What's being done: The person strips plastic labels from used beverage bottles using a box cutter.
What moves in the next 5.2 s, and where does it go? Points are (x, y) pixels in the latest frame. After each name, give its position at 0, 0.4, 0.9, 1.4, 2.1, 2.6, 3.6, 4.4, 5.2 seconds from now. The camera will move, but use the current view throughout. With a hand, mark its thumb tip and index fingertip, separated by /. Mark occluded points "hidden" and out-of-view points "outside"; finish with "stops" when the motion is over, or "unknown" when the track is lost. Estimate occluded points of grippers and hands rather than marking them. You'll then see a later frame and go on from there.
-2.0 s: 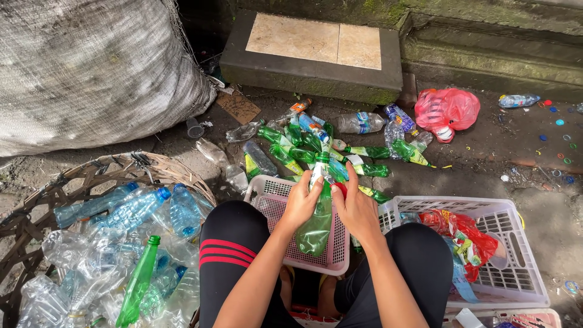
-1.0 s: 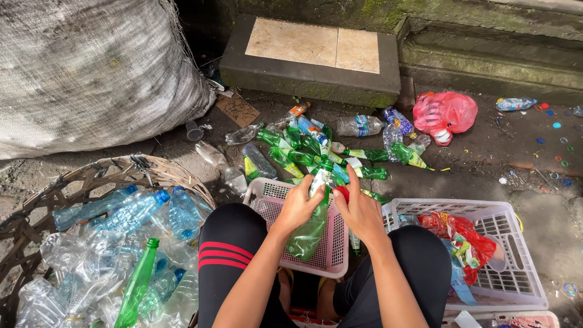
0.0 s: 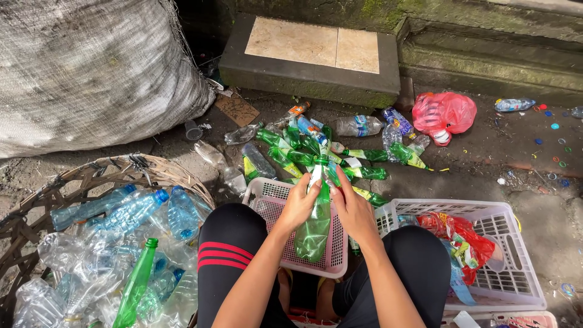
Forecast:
right hand: (335, 191)/(337, 168) (334, 188)/(339, 166) (335, 190)/(339, 168) (334, 189)/(339, 165) (333, 189)/(326, 169) (343, 185)/(346, 166) (336, 187)/(347, 161) (339, 192)/(338, 176) (332, 191)/(339, 165)

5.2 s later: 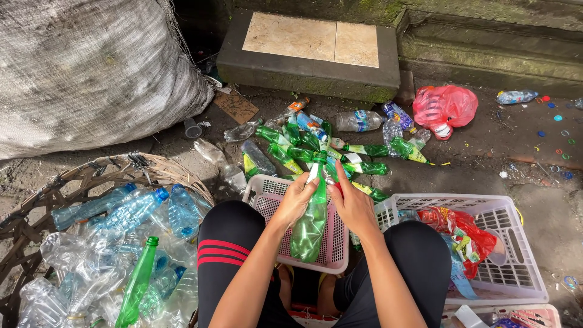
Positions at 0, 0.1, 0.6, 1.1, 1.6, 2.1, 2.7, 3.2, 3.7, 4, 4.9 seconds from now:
red box cutter: (336, 188) (336, 187) (334, 185) (336, 185) (340, 185) (336, 185) (362, 186) (352, 189) (351, 188) (355, 188) (391, 190)
left hand: (317, 177)/(319, 182) (317, 176)/(319, 181) (317, 174)/(320, 179) (319, 178)/(320, 182) (318, 180)/(321, 183) (319, 183)/(323, 184) (313, 178)/(320, 169) (322, 181)/(328, 176) (332, 191)/(328, 179) (332, 189)/(329, 182) (308, 174)/(328, 185)
right hand: (332, 188)/(338, 162) (332, 187)/(338, 162) (331, 188)/(336, 162) (332, 185)/(337, 161) (334, 182)/(340, 158) (334, 183)/(328, 161) (347, 183)/(349, 175) (331, 186)/(335, 178) (339, 187)/(342, 190) (343, 187)/(343, 189) (375, 177)/(377, 178)

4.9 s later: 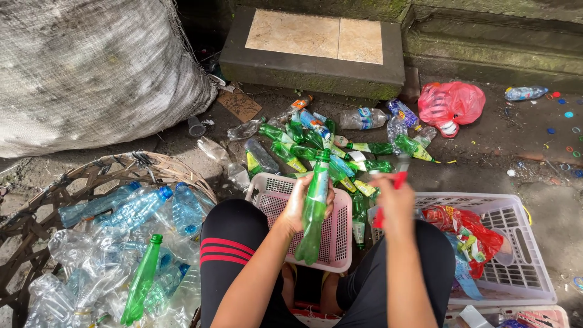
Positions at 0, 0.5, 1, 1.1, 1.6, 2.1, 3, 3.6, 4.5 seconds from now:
green plastic bottle: (315, 208) (322, 205) (308, 195) (308, 194) (309, 200) (312, 198) (313, 201) (306, 204) (305, 203)
red box cutter: (394, 190) (519, 214) (325, 203) (328, 203) (329, 202) (343, 194) (347, 193) (333, 205) (331, 204)
left hand: (310, 173)/(330, 185) (316, 173)/(329, 178) (299, 160)/(304, 159) (299, 163)/(308, 165) (304, 163)/(311, 161) (304, 165)/(308, 165) (312, 166)/(317, 179) (302, 160)/(308, 168) (301, 165)/(305, 160)
right hand: (377, 177)/(380, 177) (503, 208)/(506, 205) (318, 199)/(325, 172) (318, 202)/(330, 171) (319, 201)/(330, 170) (331, 194)/(333, 179) (331, 188)/(330, 183) (324, 205)/(332, 195) (321, 204)/(329, 193)

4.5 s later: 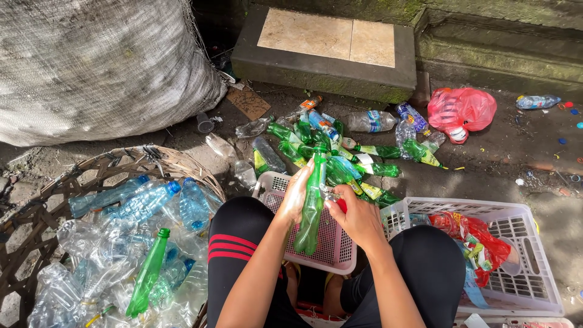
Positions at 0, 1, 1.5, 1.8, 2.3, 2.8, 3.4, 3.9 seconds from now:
red box cutter: (339, 204) (339, 202) (339, 194) (340, 201) (339, 200) (338, 193) (359, 192) (345, 198)
left hand: (310, 164)/(314, 160) (311, 165)/(314, 158) (311, 165)/(314, 158) (310, 163)/(312, 154) (311, 165)/(315, 158) (312, 165)/(317, 160) (321, 167)/(325, 160) (327, 168)/(326, 185)
right hand: (330, 204)/(337, 193) (330, 202)/(336, 191) (333, 193)/(337, 186) (331, 199)/(335, 189) (329, 198)/(335, 190) (332, 193)/(335, 182) (340, 190)/(345, 177) (338, 196)/(340, 191)

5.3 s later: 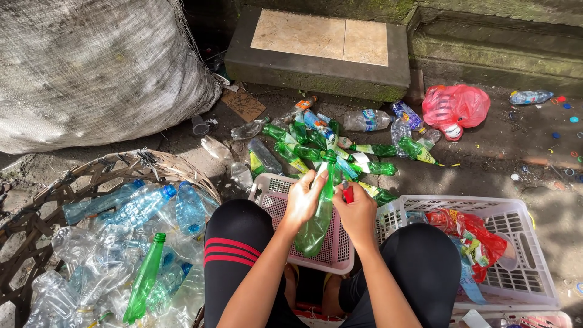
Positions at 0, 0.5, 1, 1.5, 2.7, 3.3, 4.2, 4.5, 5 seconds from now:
green plastic bottle: (318, 208) (317, 207) (319, 210) (319, 208) (322, 210) (324, 210) (342, 173) (337, 183) (331, 183)
red box cutter: (347, 194) (348, 194) (348, 195) (358, 194) (363, 201) (363, 196) (391, 193) (377, 194) (371, 197)
left hand: (326, 175)/(320, 189) (324, 171)/(320, 188) (332, 178)/(321, 191) (327, 170)/(323, 188) (329, 171)/(326, 188) (333, 181)/(330, 193) (361, 221)/(347, 184) (355, 212)/(337, 184) (339, 203)/(323, 175)
right hand: (339, 192)/(340, 191) (329, 189)/(332, 187) (340, 192)/(343, 194) (335, 190)/(340, 181) (340, 188)/(345, 179) (349, 191)/(349, 193) (377, 181)/(377, 185) (357, 185)/(360, 187) (353, 185)/(354, 187)

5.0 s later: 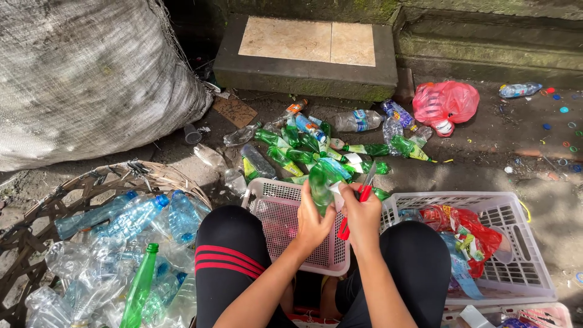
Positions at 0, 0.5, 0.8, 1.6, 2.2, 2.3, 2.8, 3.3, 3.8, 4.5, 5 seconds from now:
green plastic bottle: (322, 187) (337, 213) (320, 201) (329, 201) (312, 183) (309, 182) (309, 186) (324, 200) (313, 195) (316, 192) (317, 190)
red box cutter: (361, 199) (377, 200) (446, 210) (516, 248) (335, 197) (330, 203) (335, 202) (359, 182) (337, 202) (346, 189) (345, 197)
white label scrap: (337, 190) (356, 185) (442, 176) hidden hidden hidden hidden hidden hidden hidden hidden
left hand: (331, 207)/(313, 179) (343, 213)/(346, 203) (322, 192)/(323, 177) (323, 201)/(327, 182) (301, 176)/(307, 170) (297, 175)/(304, 169) (298, 178)/(302, 169) (316, 186)/(323, 183) (307, 182)/(308, 180) (308, 182)/(307, 180) (306, 181)/(314, 172)
right hand: (342, 188)/(343, 189) (366, 185)/(367, 186) (451, 181)/(454, 185) (493, 244)/(512, 258) (331, 199)/(331, 178) (322, 209)/(326, 186) (325, 207)/(328, 187) (357, 181)/(356, 173) (330, 202)/(328, 188) (335, 187)/(336, 184) (329, 191)/(331, 190)

